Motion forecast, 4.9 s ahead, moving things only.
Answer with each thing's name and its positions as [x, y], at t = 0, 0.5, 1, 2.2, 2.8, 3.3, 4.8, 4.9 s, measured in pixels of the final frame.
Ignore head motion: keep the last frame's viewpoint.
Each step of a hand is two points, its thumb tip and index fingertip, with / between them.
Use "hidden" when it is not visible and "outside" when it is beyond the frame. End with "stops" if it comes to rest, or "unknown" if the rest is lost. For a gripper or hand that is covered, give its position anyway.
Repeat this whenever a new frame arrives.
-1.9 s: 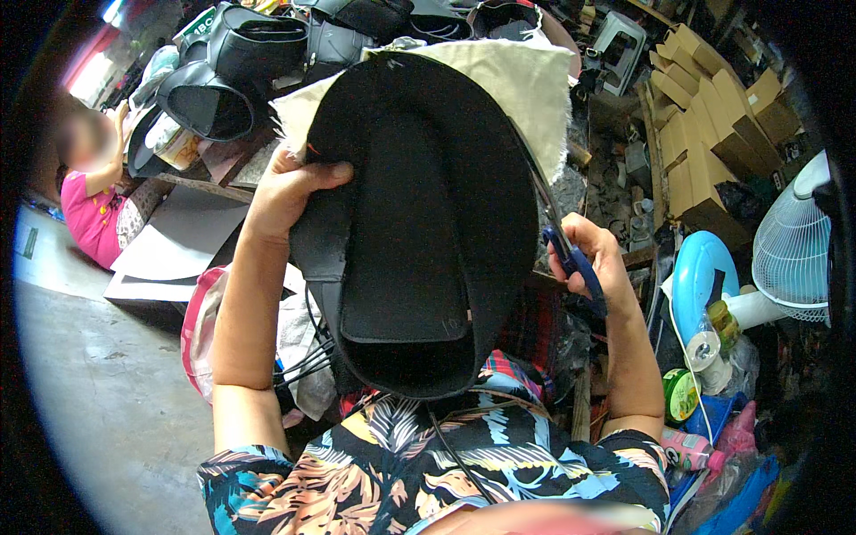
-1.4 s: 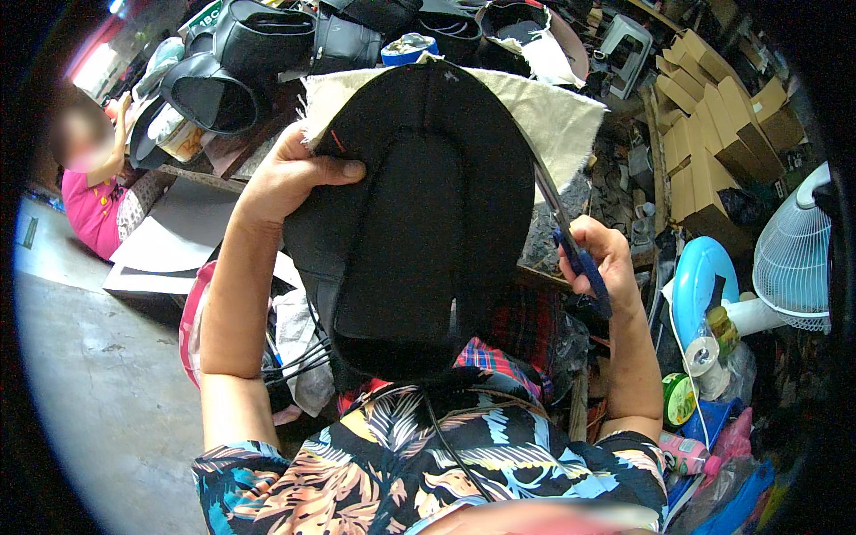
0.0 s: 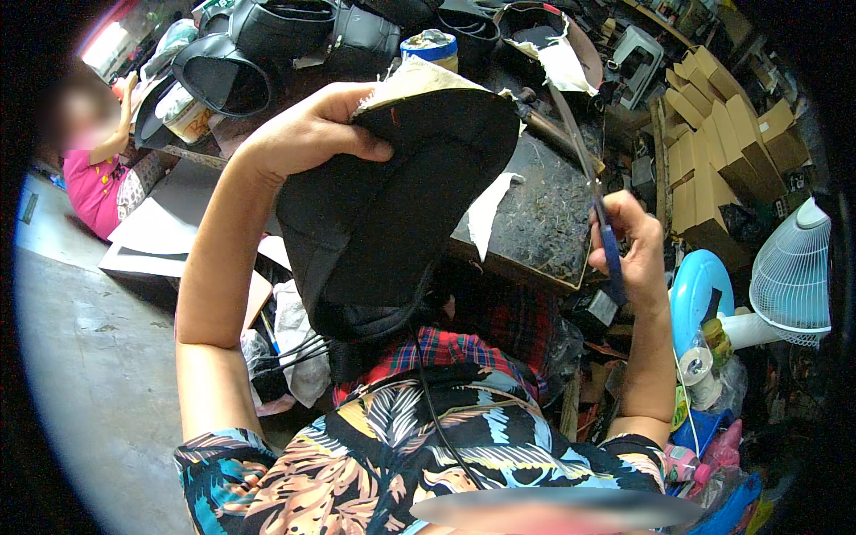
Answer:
black leather shoe upper: [391, 207] [381, 209] [382, 219] [435, 148] [438, 154] [435, 159] [425, 156] [425, 148]
blue-handled scissors: [598, 207] [606, 200] [590, 203] [628, 204] [621, 218] [608, 208] [581, 190] [571, 194]
left hand: [383, 157]/[418, 116] [386, 163]/[426, 116] [398, 183]/[448, 147] [451, 135]/[478, 104] [434, 143]/[495, 113] [447, 153]/[473, 128] [409, 114]/[424, 95] [401, 97]/[416, 84]
right hand: [572, 251]/[597, 216] [578, 244]/[606, 214] [584, 262]/[608, 199] [629, 241]/[642, 229] [616, 257]/[628, 231] [604, 247]/[618, 225] [571, 208]/[589, 197] [571, 211]/[590, 197]

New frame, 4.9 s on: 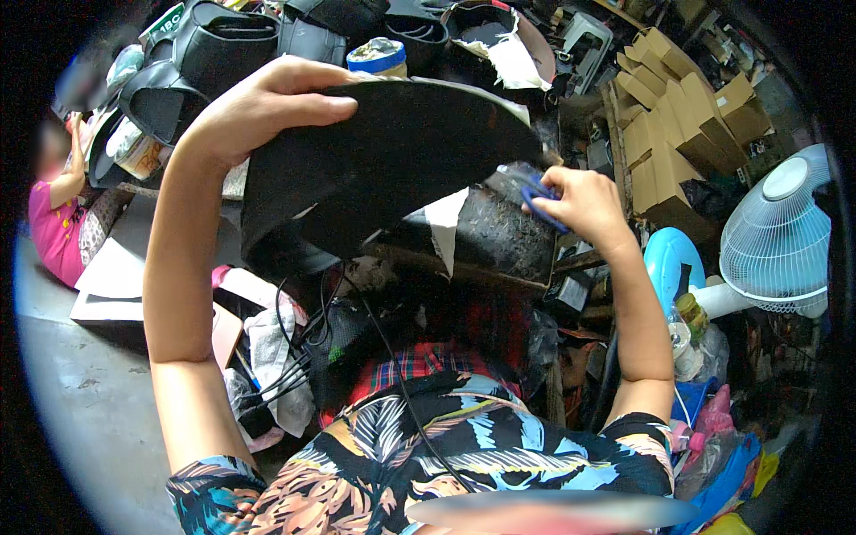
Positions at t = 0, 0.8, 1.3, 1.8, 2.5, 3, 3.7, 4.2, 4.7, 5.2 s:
black leather shoe upper: [379, 163] [394, 161] [368, 152] [351, 178] [355, 164] [352, 168] outside outside stops
shoe upper with red trim and white cloth lining: [502, 45] [502, 45] [502, 45] [502, 45] [502, 45] [502, 45] [502, 45] [513, 37] [509, 39] [528, 15]
left hand: [350, 114]/[364, 96] [319, 172]/[336, 150] [290, 236]/[308, 187] [270, 183]/[281, 140] [286, 112]/[282, 139] [255, 111]/[254, 106] [293, 116]/[291, 110] [292, 117]/[293, 112] [285, 121]/[286, 117] [280, 122]/[286, 119]
right hand: [531, 205]/[549, 189] [406, 312]/[404, 275] [453, 296]/[438, 290] [434, 296]/[422, 276] [418, 242]/[396, 206] [469, 232]/[476, 169] outside [503, 4]/outside [540, 47]/[541, 42] [555, 26]/[549, 13]

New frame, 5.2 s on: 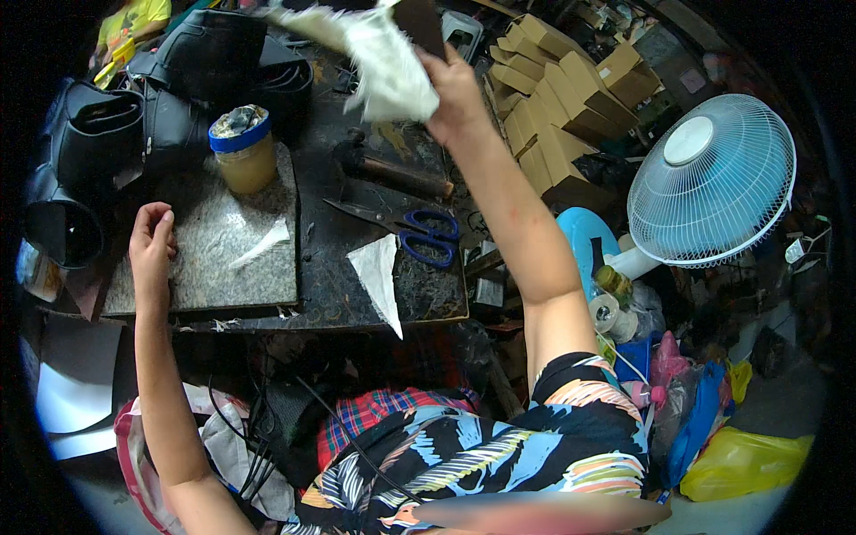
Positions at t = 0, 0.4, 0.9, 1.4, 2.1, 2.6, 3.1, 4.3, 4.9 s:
shoe upper with red trim and white cloth lining: [381, 47] [268, 239] [244, 249] [255, 252] [261, 252] [260, 245] [259, 253] [257, 237] [270, 250]
left hand: [163, 214]/[168, 208] [70, 260]/[72, 229] [311, 340]/[299, 265] [256, 227]/[247, 206] [297, 262]/[254, 187] [299, 258]/[276, 204] [264, 229]/[253, 191] [329, 336]/[339, 285] [262, 274]/[217, 207]
right hand: [412, 50]/[405, 36] [324, 232]/[309, 216] [292, 216]/[282, 184] [292, 220]/[281, 190] [313, 211]/[296, 180] [281, 178]/[300, 168] [284, 181]/[298, 170] [281, 183]/[284, 176] [252, 287]/[246, 221]

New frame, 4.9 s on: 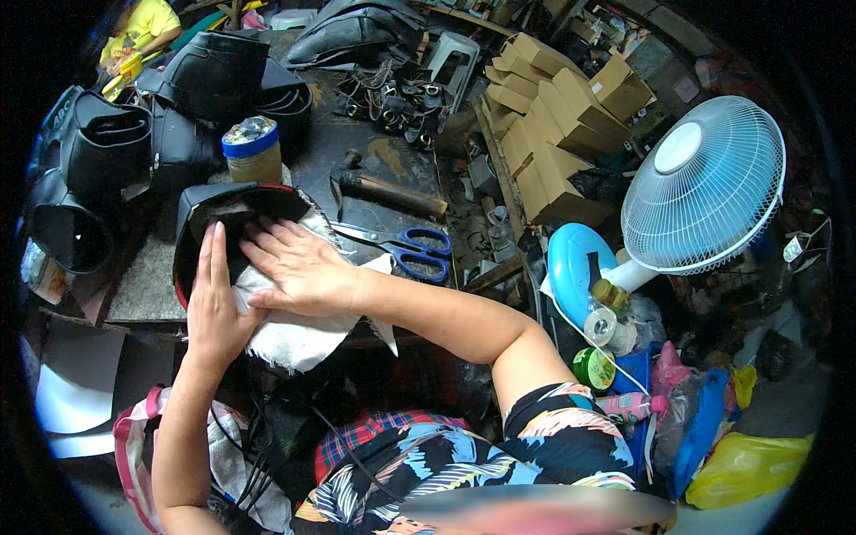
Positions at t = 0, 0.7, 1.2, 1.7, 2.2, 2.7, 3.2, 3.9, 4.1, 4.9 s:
shoe upper with red trim and white cloth lining: [267, 267] [266, 252] [267, 252] [276, 248] [278, 251] [280, 252] [280, 254] [268, 243] stops
left hand: [259, 291]/[217, 224] [233, 314]/[236, 254] [244, 308]/[230, 256] [280, 250]/[269, 243] [301, 264]/[279, 219] [304, 269]/[279, 218] [305, 268]/[282, 216] [369, 391]/[354, 329] [285, 288]/[275, 237] [299, 310]/[285, 254]
right hand: [249, 302]/[244, 239] [257, 292]/[242, 236] [293, 327]/[263, 268] [334, 351]/[303, 275] [371, 390]/[334, 313] [377, 391]/[340, 325] [378, 365]/[353, 332] [311, 249]/[293, 223] [310, 249]/[294, 226] [332, 348]/[314, 270]

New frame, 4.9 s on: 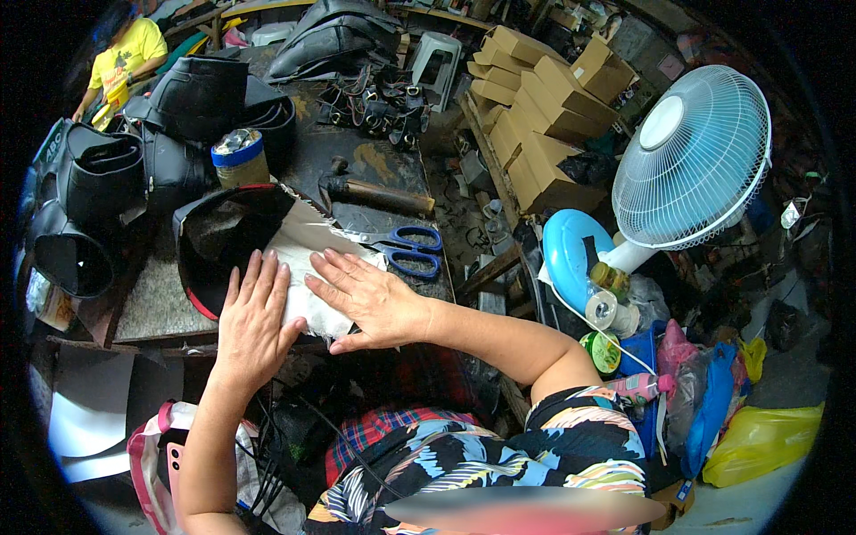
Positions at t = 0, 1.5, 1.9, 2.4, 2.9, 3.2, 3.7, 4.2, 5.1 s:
shoe upper with red trim and white cloth lining: [267, 257] [293, 246] [282, 229] [284, 242] [281, 257] [283, 247] [283, 247] [289, 243] [276, 247]
wooden-handled hammer: [377, 194] [377, 194] [377, 194] [377, 194] [377, 194] [377, 194] [377, 171] [319, 255] [316, 266]
left hand: [298, 317]/[280, 263] [270, 306]/[259, 273] [264, 312]/[251, 269] [260, 328]/[261, 299] [251, 336]/[256, 311] [237, 316]/[243, 279] [227, 311]/[228, 307] [250, 327]/[251, 319] [243, 322]/[254, 301]
right hand: [333, 352]/[309, 277] [308, 283]/[278, 259] [292, 323]/[278, 275] [285, 334]/[266, 272] [329, 363]/[296, 338] [429, 198]/[413, 193] [380, 179]/[382, 160] [320, 273]/[301, 238] [322, 275]/[310, 241]

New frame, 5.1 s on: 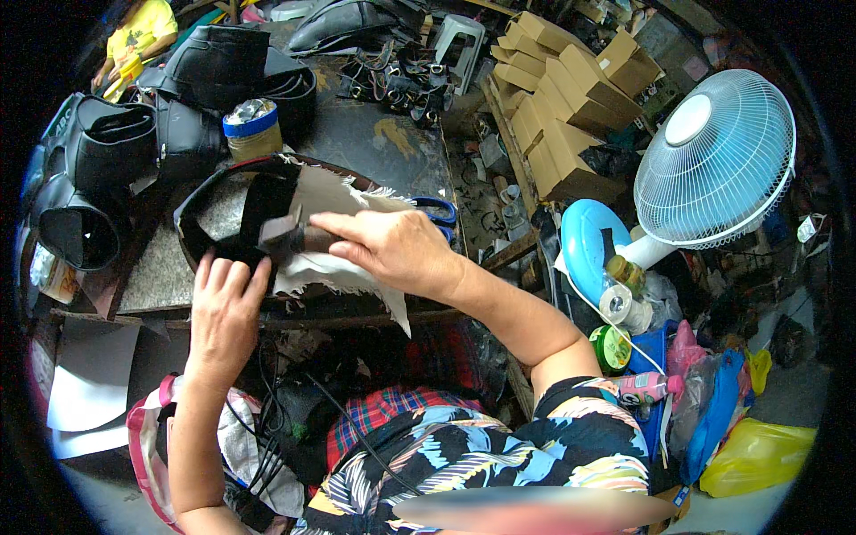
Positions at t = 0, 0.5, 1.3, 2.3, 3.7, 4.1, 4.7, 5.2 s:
shoe upper with red trim and white cloth lining: [288, 221] [279, 232] [287, 273] [239, 279] [211, 276] [210, 278] [214, 277] [217, 282]
wooden-handled hammer: [328, 241] [336, 209] [361, 205] [301, 245] [302, 248] [288, 256] [266, 261] [279, 262]
left hand: [249, 296]/[262, 275] [263, 299]/[267, 257] [277, 278]/[268, 206] [143, 250]/[150, 196] [138, 226]/[163, 209] [140, 240]/[146, 218] [139, 233]/[162, 212] [144, 239]/[159, 216]
right hand: [334, 250]/[323, 215] [334, 216]/[329, 189] [361, 209]/[348, 184] [308, 255]/[290, 217] [306, 263]/[292, 227] [292, 268]/[279, 238] [269, 269]/[252, 236] [282, 270]/[268, 241]

